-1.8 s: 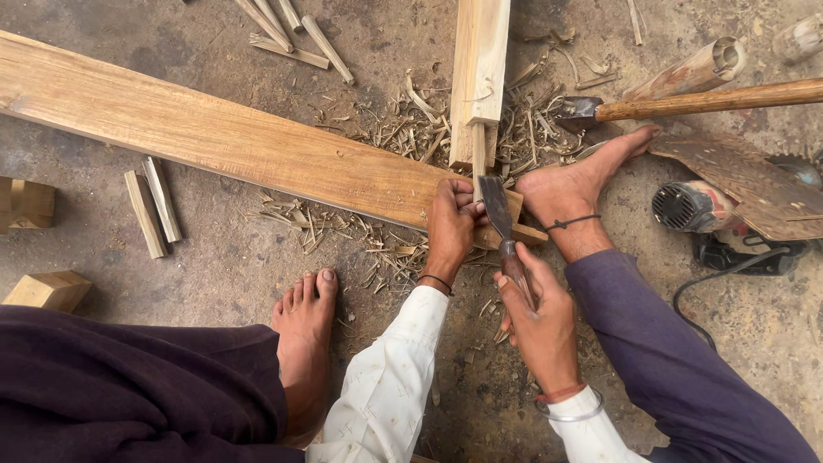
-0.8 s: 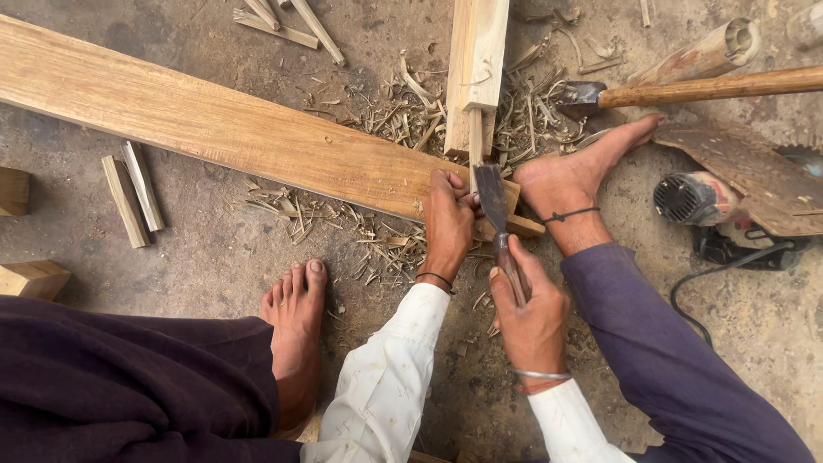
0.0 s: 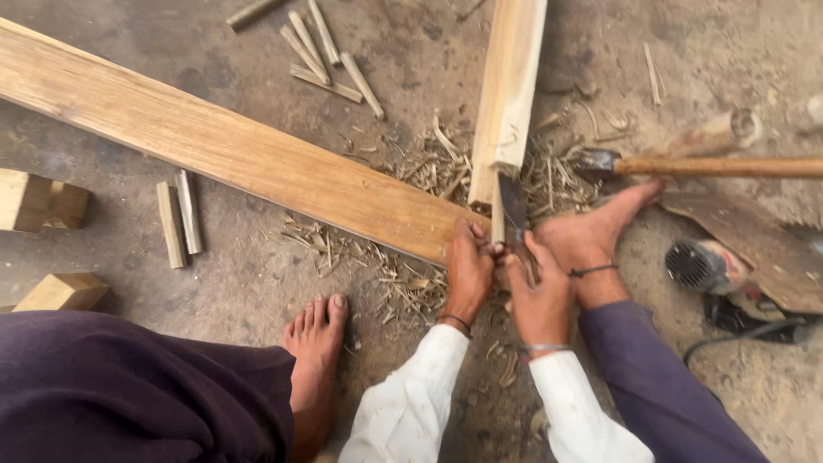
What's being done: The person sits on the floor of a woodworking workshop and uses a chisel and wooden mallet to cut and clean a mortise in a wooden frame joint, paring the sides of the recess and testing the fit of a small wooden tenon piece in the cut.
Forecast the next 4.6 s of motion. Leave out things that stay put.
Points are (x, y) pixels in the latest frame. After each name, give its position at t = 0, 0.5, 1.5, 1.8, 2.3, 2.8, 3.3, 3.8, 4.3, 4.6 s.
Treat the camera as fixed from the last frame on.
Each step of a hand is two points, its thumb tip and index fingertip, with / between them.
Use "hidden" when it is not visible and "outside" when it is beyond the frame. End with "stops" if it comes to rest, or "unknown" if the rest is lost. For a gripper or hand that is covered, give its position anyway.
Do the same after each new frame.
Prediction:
wide chisel with dark wooden handle: (518, 235) (522, 297) (518, 292) (516, 286) (517, 294) (514, 266) (514, 261) (515, 296) (517, 276) (515, 265)
right hand: (513, 259)/(526, 233) (518, 345)/(529, 313) (511, 328)/(525, 294) (512, 324)/(524, 294) (509, 316)/(520, 285) (510, 297)/(520, 272) (511, 291)/(523, 265) (507, 323)/(517, 291) (513, 312)/(524, 283) (509, 294)/(520, 267)

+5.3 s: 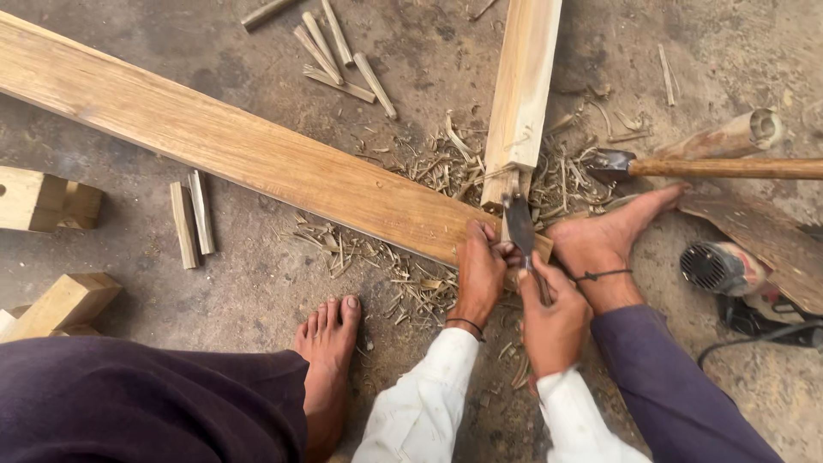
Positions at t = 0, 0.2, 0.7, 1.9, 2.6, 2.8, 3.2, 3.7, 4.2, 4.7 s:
wide chisel with dark wooden handle: (529, 260) (526, 253) (545, 274) (530, 265) (557, 250) (545, 279) (537, 273) (535, 254) (528, 265) (528, 257)
small wooden peg: (509, 206) (511, 206) (524, 223) (516, 203) (516, 208) (517, 209) (516, 208) (512, 211) (513, 205) (513, 202)
left hand: (494, 243)/(492, 236) (499, 246)/(495, 238) (508, 231)/(504, 222) (495, 247)/(499, 235) (504, 247)/(505, 241) (506, 245)/(507, 240) (503, 245)/(501, 236) (498, 247)/(495, 237) stops
right hand: (525, 276)/(536, 255) (526, 276)/(534, 254) (543, 293)/(554, 270) (526, 290)/(536, 270) (561, 270)/(561, 253) (544, 309)/(558, 282) (533, 299)/(546, 273) (527, 274)/(539, 253) (526, 285)/(534, 265) (523, 278)/(532, 259)

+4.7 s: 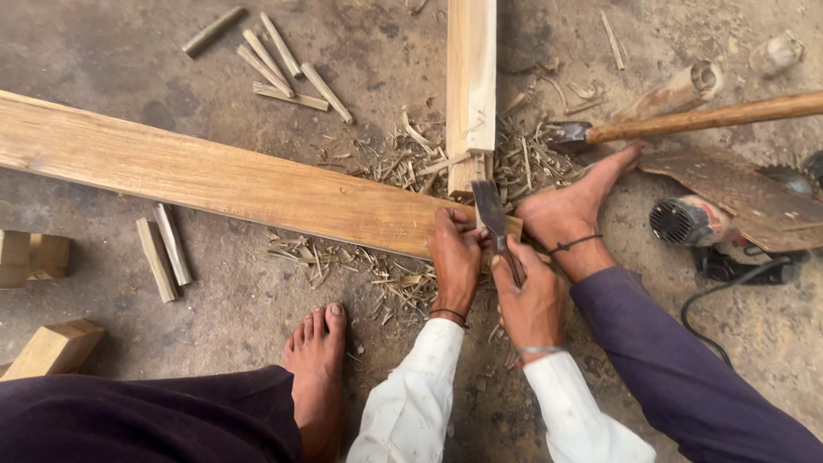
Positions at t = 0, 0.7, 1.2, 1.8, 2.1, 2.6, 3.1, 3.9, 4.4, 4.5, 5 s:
wide chisel with dark wooden handle: (499, 239) (498, 224) (499, 209) (505, 240) (505, 241) (507, 245) (511, 275) (510, 275) (510, 279) (510, 281) (508, 267)
left hand: (472, 230)/(464, 219) (474, 225)/(464, 215) (474, 229)/(470, 216) (471, 214)/(470, 205) (469, 214)/(475, 216) (488, 227)/(490, 223) (475, 234)/(484, 233) (472, 237)/(476, 229) (472, 233)/(479, 228) (474, 230)/(477, 228) (475, 235)/(485, 232)
right hand: (497, 260)/(504, 240) (494, 236)/(502, 217) (496, 221)/(506, 205) (513, 255)/(512, 240) (513, 259)/(510, 244) (511, 262)/(512, 244) (508, 296)/(517, 267) (511, 307)/(517, 282) (506, 300)/(513, 273) (505, 300)/(513, 272) (506, 282)/(512, 254)

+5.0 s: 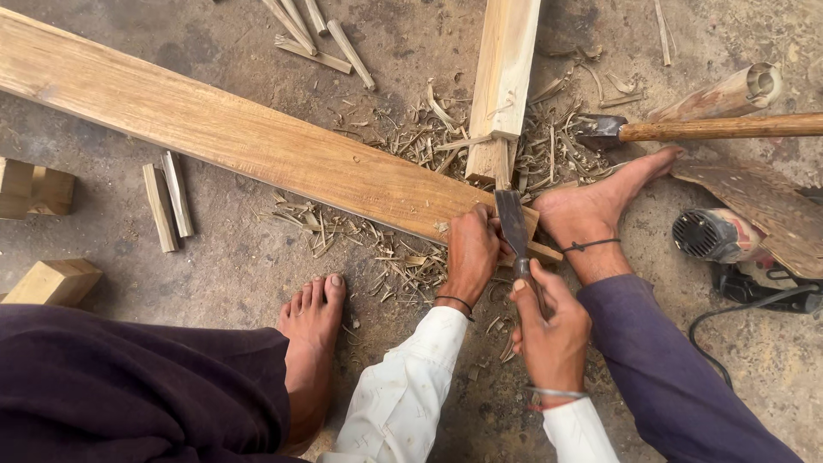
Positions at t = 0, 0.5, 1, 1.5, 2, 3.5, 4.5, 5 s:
wide chisel with dark wooden handle: (521, 261) (517, 234) (519, 221) (524, 261) (557, 208) (523, 271) stops
right hand: (517, 275)/(527, 248) (516, 258)/(523, 237) (524, 231)/(530, 218) (519, 276)/(526, 256) (561, 217)/(556, 207) (520, 300)/(529, 274) (518, 285)/(526, 261) (518, 278)/(523, 257)

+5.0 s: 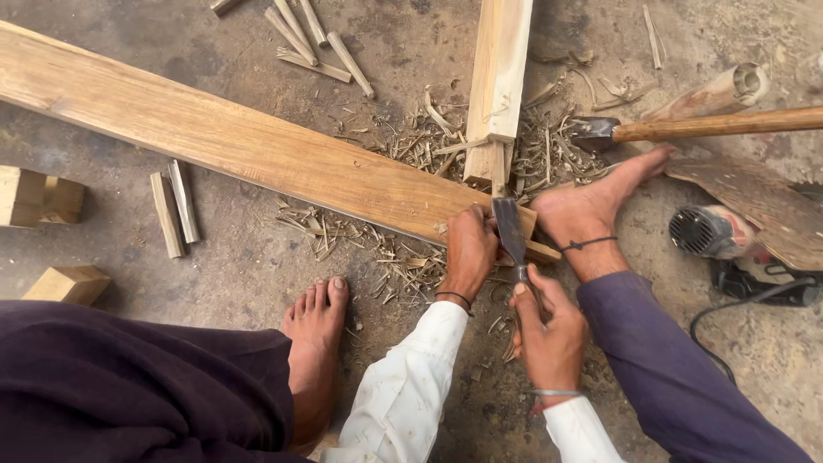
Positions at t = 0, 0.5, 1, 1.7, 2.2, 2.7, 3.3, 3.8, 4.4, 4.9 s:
wide chisel with dark wooden handle: (521, 268) (513, 231) (520, 238) (519, 244) (513, 215) (516, 222) (537, 222) (515, 242) (534, 247) (523, 254)
left hand: (493, 218)/(496, 223) (487, 223)/(496, 222) (493, 221)/(501, 224) (495, 225)/(505, 225) (496, 222)/(499, 222) (494, 224)/(502, 225) (491, 218)/(489, 197) (482, 214)/(480, 196) (485, 213)/(484, 200) (489, 215)/(488, 204)
right hand: (517, 279)/(522, 258) (513, 256)/(517, 239) (516, 246)/(520, 228) (520, 260)/(526, 242) (513, 235)/(519, 219) (510, 231)/(515, 216) (545, 242)/(549, 226) (511, 276)/(525, 240) (528, 288)/(546, 248) (513, 300)/(529, 257)

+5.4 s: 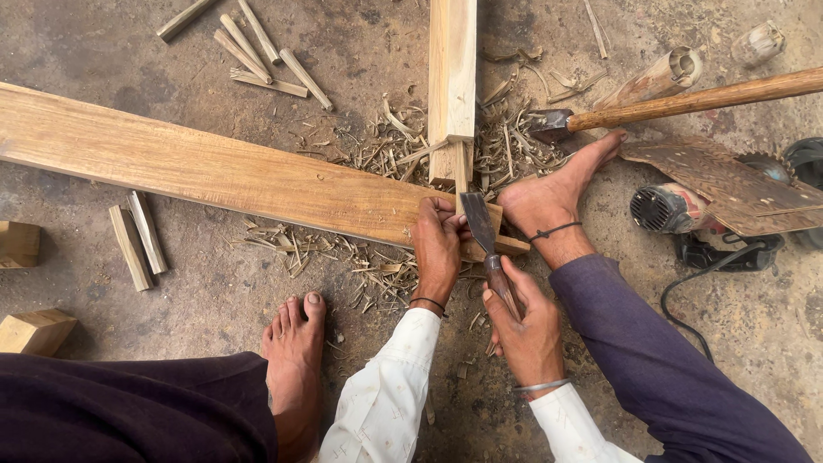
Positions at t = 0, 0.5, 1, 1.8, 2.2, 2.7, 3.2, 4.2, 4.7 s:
wide chisel with dark wooden handle: (491, 257) (493, 272) (490, 268) (491, 264) (488, 240) (481, 219) (483, 210) (481, 200) (491, 240)
right hand: (486, 297)/(500, 261) (488, 298)/(501, 263) (489, 310)/(502, 275) (485, 283)/(497, 251) (483, 268)/(493, 237) (480, 250)/(491, 223) (480, 241)/(489, 215) (476, 241)/(482, 218) (496, 267)/(505, 238)

